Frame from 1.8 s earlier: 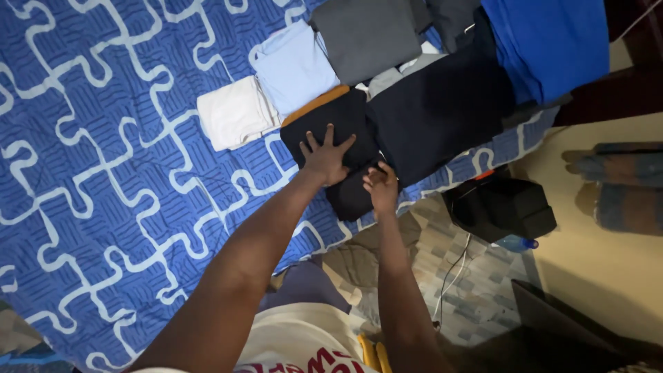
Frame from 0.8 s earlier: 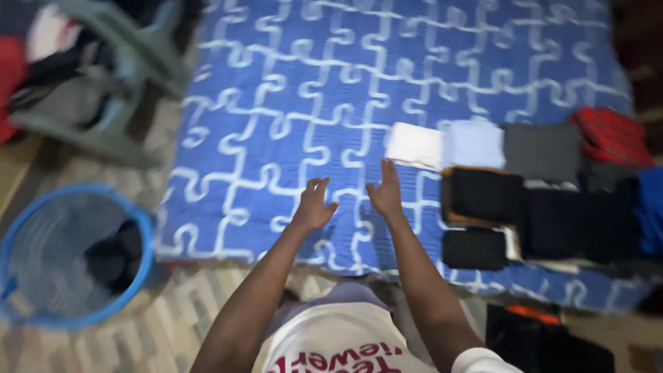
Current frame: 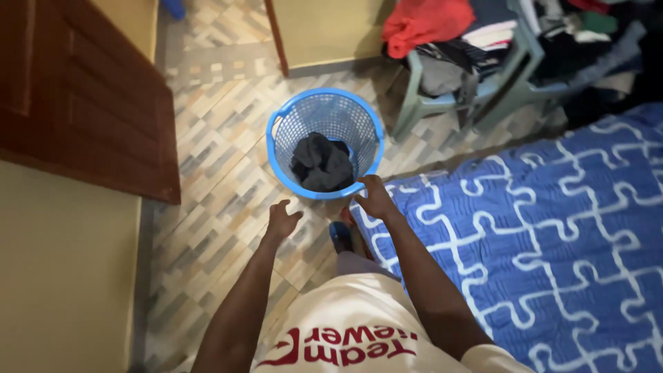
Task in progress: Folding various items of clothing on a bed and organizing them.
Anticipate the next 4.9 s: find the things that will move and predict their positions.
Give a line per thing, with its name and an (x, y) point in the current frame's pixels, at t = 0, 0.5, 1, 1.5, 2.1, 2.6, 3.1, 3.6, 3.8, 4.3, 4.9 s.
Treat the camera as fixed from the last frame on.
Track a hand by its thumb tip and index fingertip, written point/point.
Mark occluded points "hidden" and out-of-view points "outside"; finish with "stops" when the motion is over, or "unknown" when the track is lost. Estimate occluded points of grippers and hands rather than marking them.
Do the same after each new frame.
gray buttoned jacket: (323, 164) (323, 164) (323, 164) (280, 143) (289, 124) (328, 126) (362, 126) (418, 104) (444, 117) (512, 165) (491, 218)
left hand: (303, 212)/(289, 199) (269, 179)/(268, 174) (260, 151)/(262, 148) (265, 156)/(266, 152) (270, 160)/(270, 164) (312, 164)/(319, 173) (355, 130)/(372, 125) (427, 80)/(440, 69) (461, 30)/(474, 18) (527, 108)/(541, 82) (469, 219)/(518, 223)
right hand: (357, 197)/(361, 175) (323, 173)/(323, 160) (299, 167)/(300, 158) (285, 174)/(286, 166) (291, 170)/(294, 166) (304, 161)/(301, 159) (384, 166)/(398, 136) (439, 144)/(446, 142) (500, 180)/(490, 181) (610, 219)/(613, 206) (550, 260)/(565, 252)

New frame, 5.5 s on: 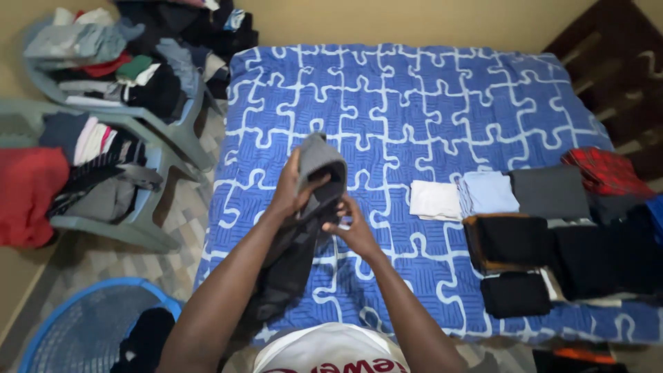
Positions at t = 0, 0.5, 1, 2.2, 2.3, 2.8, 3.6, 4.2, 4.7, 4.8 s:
gray buttoned jacket: (300, 228) (319, 198) (333, 198) (343, 216) (341, 217) (327, 259) (337, 234) (344, 242) (345, 254) (343, 248)
left hand: (329, 178)/(311, 149) (311, 149)/(292, 121) (259, 158)/(260, 146) (260, 199)/(250, 187) (251, 195)/(241, 178) (260, 181)/(242, 161) (294, 261)/(281, 265) (295, 302)/(291, 316) (230, 319)/(232, 306) (225, 312)/(226, 301)
right hand: (324, 227)/(340, 195) (342, 192)/(348, 172) (405, 160)/(407, 152) (424, 210)/(432, 205) (437, 208)/(448, 202) (422, 174)/(429, 167) (390, 246)/(397, 234) (406, 316)/(404, 327) (487, 318)/(473, 307) (489, 307)/(475, 296)

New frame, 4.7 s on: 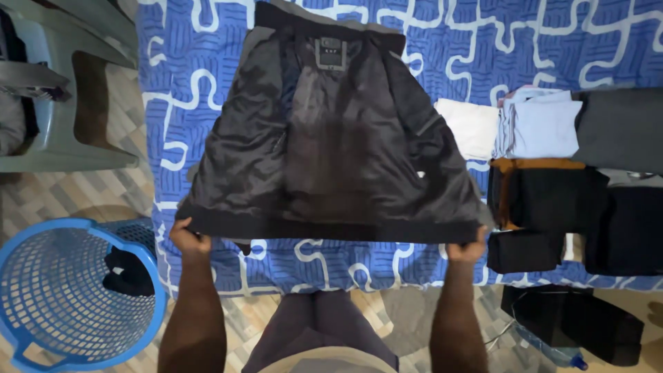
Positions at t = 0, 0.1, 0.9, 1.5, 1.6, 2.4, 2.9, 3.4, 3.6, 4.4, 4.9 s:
gray buttoned jacket: (329, 140) (327, 133) (294, 136) (309, 142) (308, 140) (310, 118) (310, 122) (316, 111) (317, 114) (317, 122) (323, 129)
left hand: (188, 217)/(188, 201) (180, 209)/(179, 195) (212, 200)/(202, 195) (288, 235)/(303, 228) (287, 239)/(302, 231) (196, 145)/(192, 142) (288, 124)/(281, 102) (305, 143)/(279, 114) (306, 145)/(276, 114) (310, 200)/(304, 182) (308, 202)/(302, 183)
right hand: (486, 224)/(474, 210) (495, 217)/(481, 201) (323, 233)/(318, 222) (355, 150)/(346, 152) (344, 147)/(343, 145) (333, 60)/(344, 37) (339, 60)/(341, 41) (351, 33)/(351, 5) (333, 41)/outside (319, 204)/(322, 183) (332, 208)/(328, 200)

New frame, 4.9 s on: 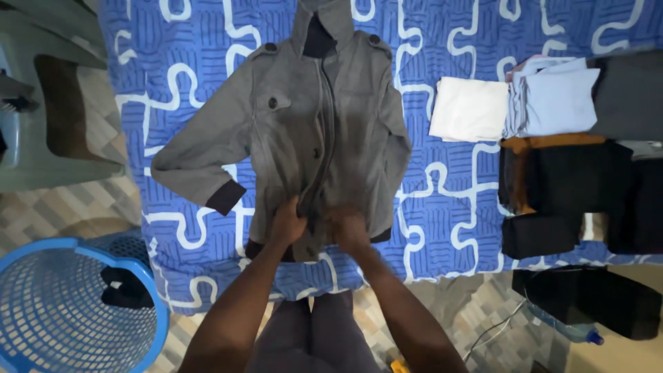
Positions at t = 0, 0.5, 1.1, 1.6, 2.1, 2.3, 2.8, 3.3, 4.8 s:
gray buttoned jacket: (316, 135) (316, 123) (311, 129) (306, 122) (312, 120) (310, 120) (303, 132) stops
left hand: (304, 215)/(297, 194) (308, 205)/(302, 196) (324, 189)/(325, 189) (320, 150)/(321, 149) (332, 81)/(317, 51) (320, 95)/(308, 61) (303, 171)/(293, 146) (280, 163)/(275, 147) (290, 180)/(287, 169)
right hand: (331, 225)/(327, 216) (398, 221)/(397, 212) (326, 203)/(333, 190) (324, 201)/(331, 203) (326, 208)/(332, 206) (326, 207)/(330, 196) (323, 189)/(331, 182) (313, 190)/(328, 165) (321, 194)/(329, 172)

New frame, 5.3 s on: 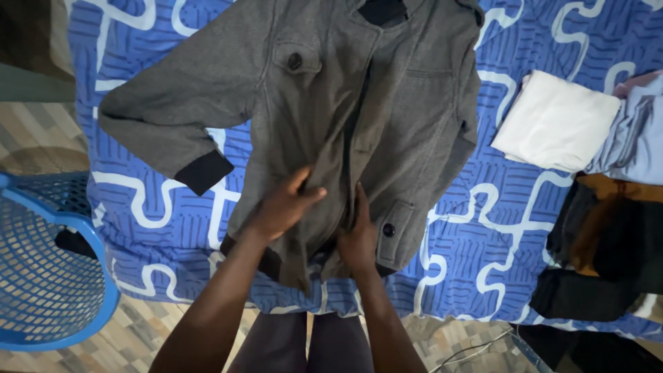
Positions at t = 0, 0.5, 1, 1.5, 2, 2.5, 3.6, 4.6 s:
gray buttoned jacket: (344, 124) (341, 127) (343, 121) (342, 122) (339, 125) (343, 127) (356, 133) (348, 142)
left hand: (324, 192)/(320, 168) (313, 249)/(308, 224) (330, 246)/(324, 222) (323, 243)/(322, 239) (329, 248)/(328, 240) (320, 259)/(332, 241) (344, 234)/(354, 221) (335, 222)/(341, 212)
right hand: (341, 224)/(362, 185) (336, 259)/(346, 241) (344, 253)/(349, 239) (345, 250)/(342, 246) (345, 250)/(348, 243) (335, 251)/(347, 243) (346, 239)/(358, 227) (333, 253)/(345, 238)

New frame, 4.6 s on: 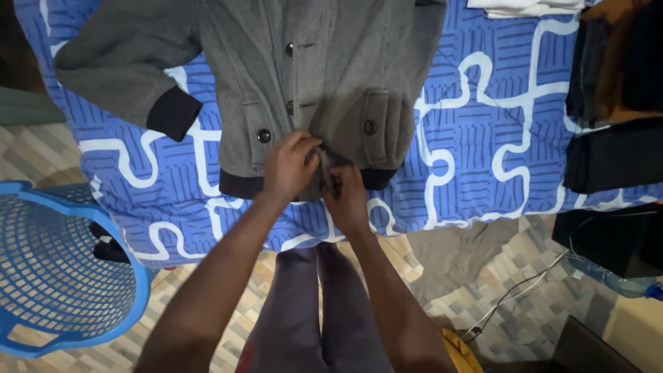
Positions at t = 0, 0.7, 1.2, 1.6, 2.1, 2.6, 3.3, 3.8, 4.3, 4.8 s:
gray buttoned jacket: (306, 62) (308, 74) (310, 75) (317, 81) (315, 82) (315, 84) (310, 72) (304, 54) (311, 33) (312, 32)
left hand: (316, 154)/(318, 141) (316, 195)/(315, 188) (327, 197)/(323, 193) (319, 211)/(333, 186) (328, 192)/(343, 178) (342, 186)/(356, 169) (311, 208)/(316, 213) (301, 109)/(291, 95) (317, 103)/(319, 91) (320, 110)/(318, 99)
right hand: (325, 191)/(334, 172) (334, 195)/(342, 190) (334, 198)/(339, 185) (334, 203)/(342, 185) (337, 197)/(343, 182) (356, 190)/(361, 185) (358, 205)/(351, 209) (304, 105)/(319, 94) (345, 112)/(346, 103) (338, 113)/(342, 101)

